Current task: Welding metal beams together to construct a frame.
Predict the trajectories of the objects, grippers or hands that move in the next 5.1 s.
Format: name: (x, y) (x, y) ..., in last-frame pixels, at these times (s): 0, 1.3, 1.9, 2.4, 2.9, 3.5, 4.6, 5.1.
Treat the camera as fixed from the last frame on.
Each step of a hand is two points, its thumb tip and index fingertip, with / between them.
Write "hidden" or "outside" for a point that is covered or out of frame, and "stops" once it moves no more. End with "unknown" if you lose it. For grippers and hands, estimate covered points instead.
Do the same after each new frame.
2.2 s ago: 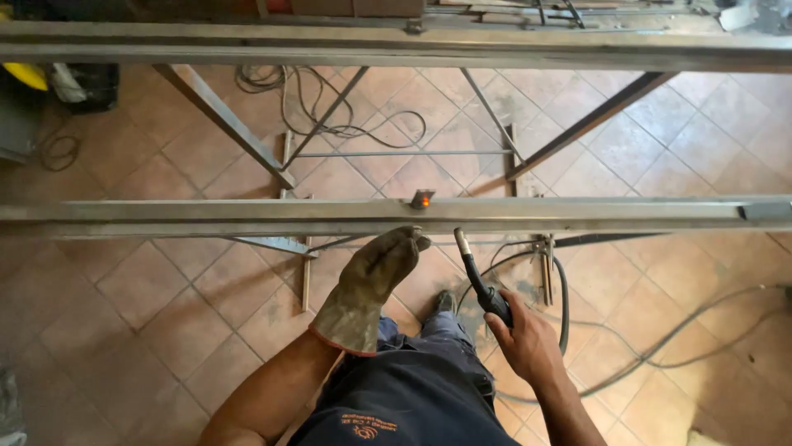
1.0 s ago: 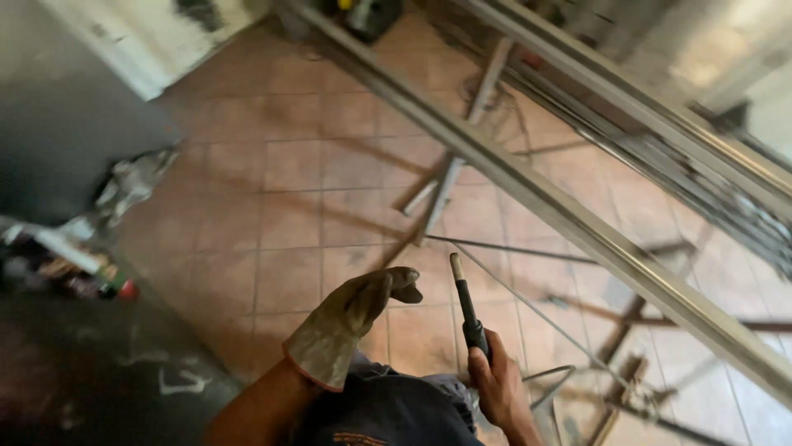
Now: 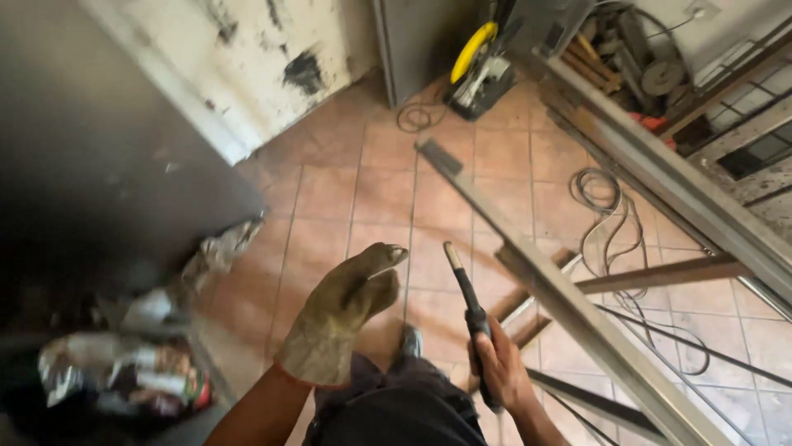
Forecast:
black welding torch: (475, 316) (458, 245) (453, 229) (448, 241) (437, 218) (440, 222) (430, 218) (424, 205)
small steel plate: (442, 157) (453, 161) (454, 116) (444, 127) (419, 128) (442, 131) (444, 164) hidden
left hand: (390, 272)/(387, 262) (448, 145)/(444, 143) (440, 99)/(444, 113) (434, 100)/(448, 119) (393, 118)/(429, 127) (441, 105)/(449, 123) (441, 138)/(438, 139) (435, 132)/(435, 143)
right hand: (481, 332)/(471, 333) (439, 253)/(435, 257) (437, 235)/(432, 249) (435, 247)/(435, 254) (429, 226)/(433, 243) (430, 223)/(436, 242) (423, 228)/(433, 237) (415, 212)/(434, 221)

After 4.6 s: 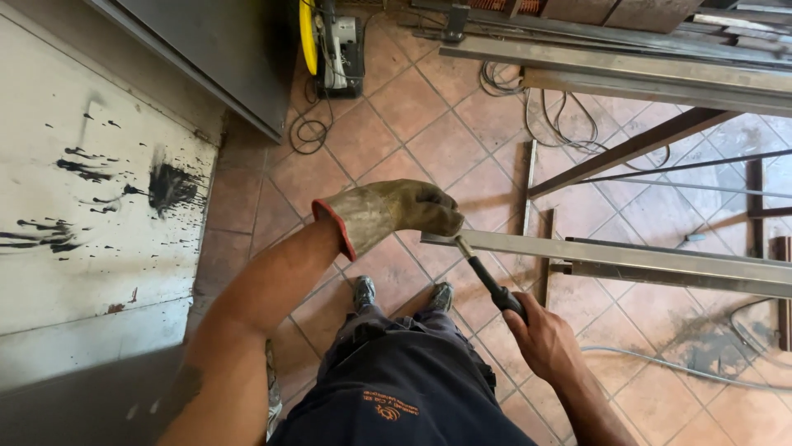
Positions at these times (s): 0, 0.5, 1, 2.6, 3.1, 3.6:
black welding torch: (496, 290) (487, 289) (485, 287) (483, 282) (488, 271) (490, 268)
left hand: (444, 212)/(434, 209) (453, 227)/(448, 225) (459, 218)/(453, 216) (431, 209)/(427, 216) (453, 218)/(458, 225) (461, 225)/(459, 225)
right hand: (507, 312)/(510, 302) (493, 308)/(506, 293) (491, 305)/(504, 293) (488, 298)/(509, 291) (493, 288)/(512, 292) (496, 284)/(518, 287)

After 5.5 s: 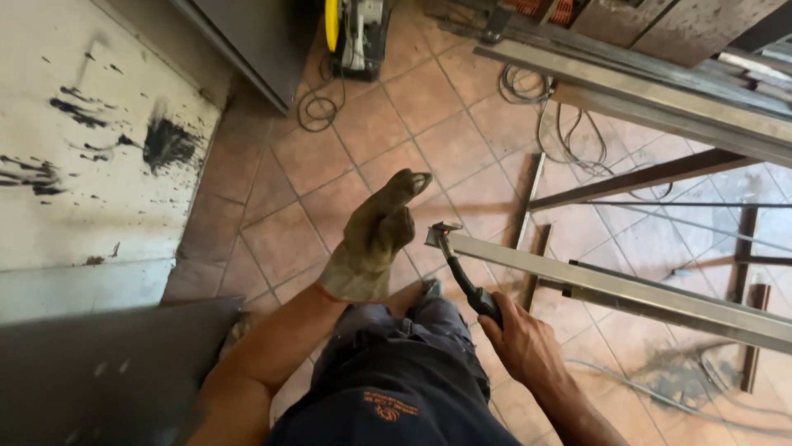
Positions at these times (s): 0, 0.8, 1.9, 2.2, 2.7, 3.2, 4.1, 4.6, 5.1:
black welding torch: (474, 292) (466, 292) (473, 289) (481, 281) (476, 298) (469, 292) (489, 269) (482, 279) (474, 289)
left hand: (397, 211)/(407, 176) (441, 238)/(457, 214) (454, 238)/(460, 212) (445, 233)/(457, 210) (409, 185)/(419, 183) (437, 231)/(449, 201) (450, 228)/(456, 208) (422, 222)/(441, 195) (423, 216)/(428, 186)
right hand: (482, 320)/(492, 300) (468, 317)/(486, 299) (476, 308)/(495, 306) (481, 297)/(502, 297) (481, 323)/(493, 304) (470, 316)/(488, 293) (490, 283)/(509, 287) (489, 301)/(501, 287) (478, 312)/(493, 291)

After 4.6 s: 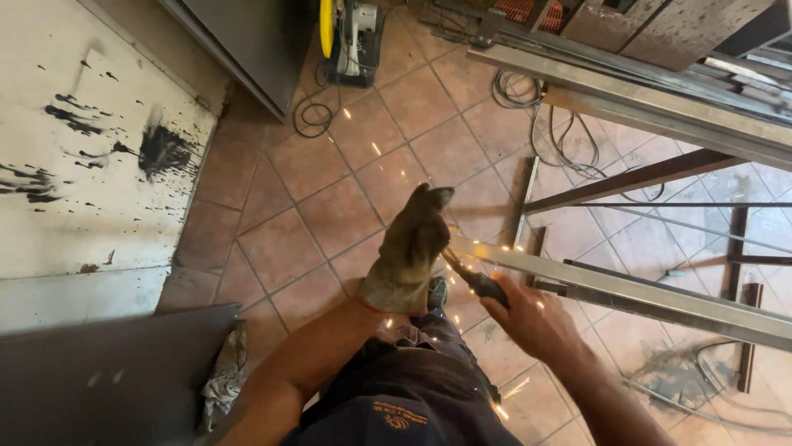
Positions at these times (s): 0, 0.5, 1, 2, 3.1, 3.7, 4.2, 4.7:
black welding torch: (478, 281) (470, 292) (469, 296) (473, 293) (476, 300) (483, 296) (484, 296) (472, 301)
left hand: (418, 225)/(437, 198) (420, 219)/(424, 189) (474, 250)/(466, 216) (468, 238)/(467, 220) (486, 270)/(478, 242) (484, 250)/(478, 242) (482, 249)/(478, 242) (386, 207)/(404, 177)
right hand: (484, 303)/(497, 289) (473, 315)/(489, 293) (469, 317)/(492, 304) (474, 311)/(495, 301) (471, 319)/(491, 295) (480, 308)/(498, 298) (478, 310)/(500, 290) (474, 324)/(487, 299)

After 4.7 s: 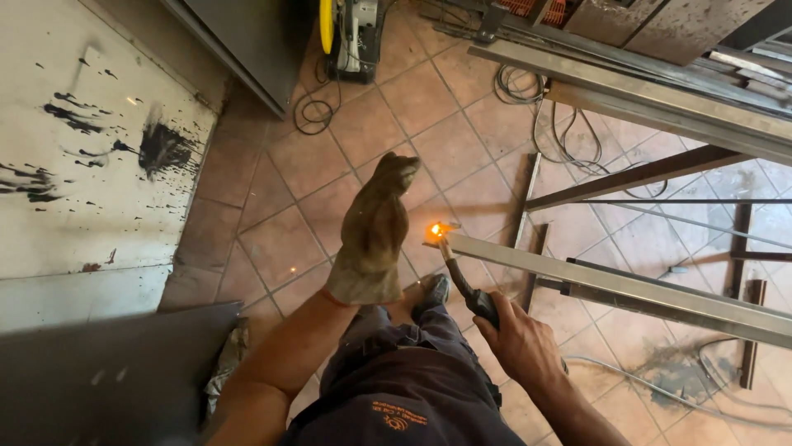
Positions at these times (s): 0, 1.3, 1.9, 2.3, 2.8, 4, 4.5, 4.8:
black welding torch: (474, 299) (487, 293) (476, 301) (479, 300) (476, 297) (490, 289) (478, 300) (478, 296)
left hand: (386, 206)/(403, 175) (496, 257)/(489, 242) (498, 263)/(488, 244) (391, 209)/(403, 182) (484, 273)/(471, 241) (489, 248)/(481, 235) (410, 216)/(430, 188) (467, 276)/(465, 232)
right hand: (476, 322)/(489, 296) (482, 308)/(504, 299) (470, 319)/(493, 301) (483, 327)/(497, 303) (474, 316)/(491, 295) (488, 305)/(507, 298) (480, 323)/(495, 304) (477, 316)/(492, 296)

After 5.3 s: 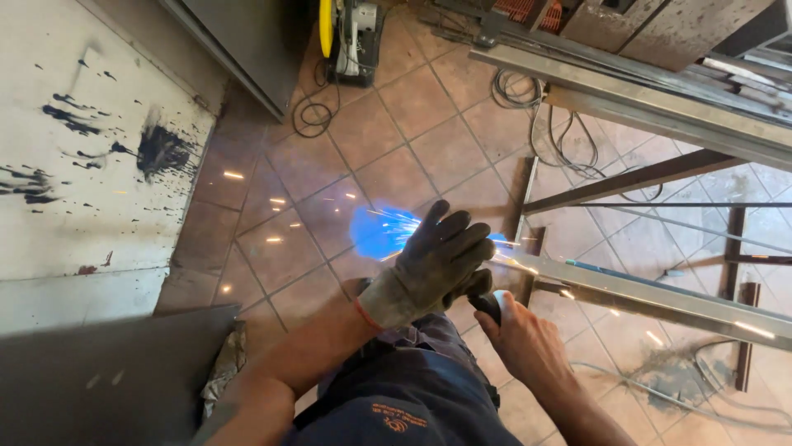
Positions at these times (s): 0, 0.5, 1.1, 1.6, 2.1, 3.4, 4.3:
black welding torch: (484, 302) (497, 287) (483, 300) (484, 295) (504, 292) (489, 312) (539, 368)
left hand: (492, 267)/(488, 249) (489, 265)/(489, 246) (419, 225)/(436, 216) (474, 256)/(476, 233) (504, 253)/(498, 251) (395, 194)/(391, 200) (488, 359)/(511, 349)
right hand: (477, 315)/(500, 307) (494, 300)/(510, 289) (490, 321)/(499, 306) (488, 310)/(497, 298) (497, 301)/(513, 295) (493, 335)/(500, 317) (541, 396)/(537, 371)

